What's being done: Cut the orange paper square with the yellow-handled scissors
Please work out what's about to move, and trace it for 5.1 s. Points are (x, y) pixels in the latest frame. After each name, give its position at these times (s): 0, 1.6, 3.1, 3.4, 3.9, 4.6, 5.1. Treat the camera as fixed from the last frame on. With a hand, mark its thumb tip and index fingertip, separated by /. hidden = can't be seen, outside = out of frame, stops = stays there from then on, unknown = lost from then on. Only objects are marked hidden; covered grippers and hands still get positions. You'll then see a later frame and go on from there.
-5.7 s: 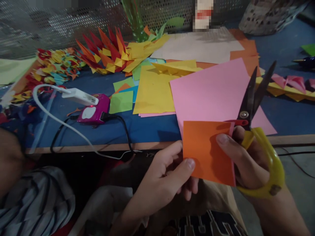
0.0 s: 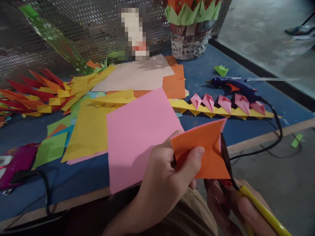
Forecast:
yellow and red handled scissors: (236, 187) (237, 184) hidden (238, 180) (233, 177) (229, 172) (230, 177)
orange paper square: (203, 149) (201, 147) (208, 159) (205, 158) (202, 156) (198, 154) (195, 159)
left hand: (201, 146)/(191, 183) (203, 144)/(198, 167) (209, 153)/(199, 179) (208, 153)/(196, 178) (206, 151)/(196, 175) (201, 150)/(194, 170) (199, 152)/(191, 164)
right hand: (235, 196)/(217, 208) (230, 191)/(215, 202) unknown

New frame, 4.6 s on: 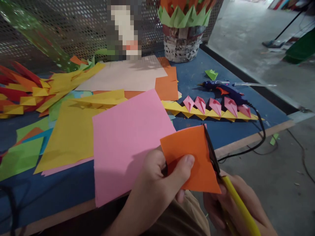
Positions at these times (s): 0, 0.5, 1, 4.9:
yellow and red handled scissors: (220, 174) (222, 180) hidden (135, 131)
orange paper square: (191, 157) (189, 162) (190, 164) hidden
left hand: (195, 154)/(187, 175) (192, 156)/(184, 168) (194, 158)/(188, 172) unknown

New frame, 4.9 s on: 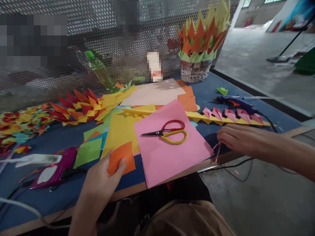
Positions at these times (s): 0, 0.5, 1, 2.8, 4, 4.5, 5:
yellow and red handled scissors: (168, 133) (168, 133) (168, 133) (168, 133) (195, 71) (206, 86) (202, 87)
orange paper square: hidden (123, 159) (115, 164) (95, 134) stops
small pink paper square: hidden hidden hidden (135, 162) (131, 161) (133, 161) (132, 153)
thin pink paper strip: (217, 146) (207, 117) (200, 94) stops
right hand: (226, 142)/(219, 144) (213, 77)/(209, 83) unknown

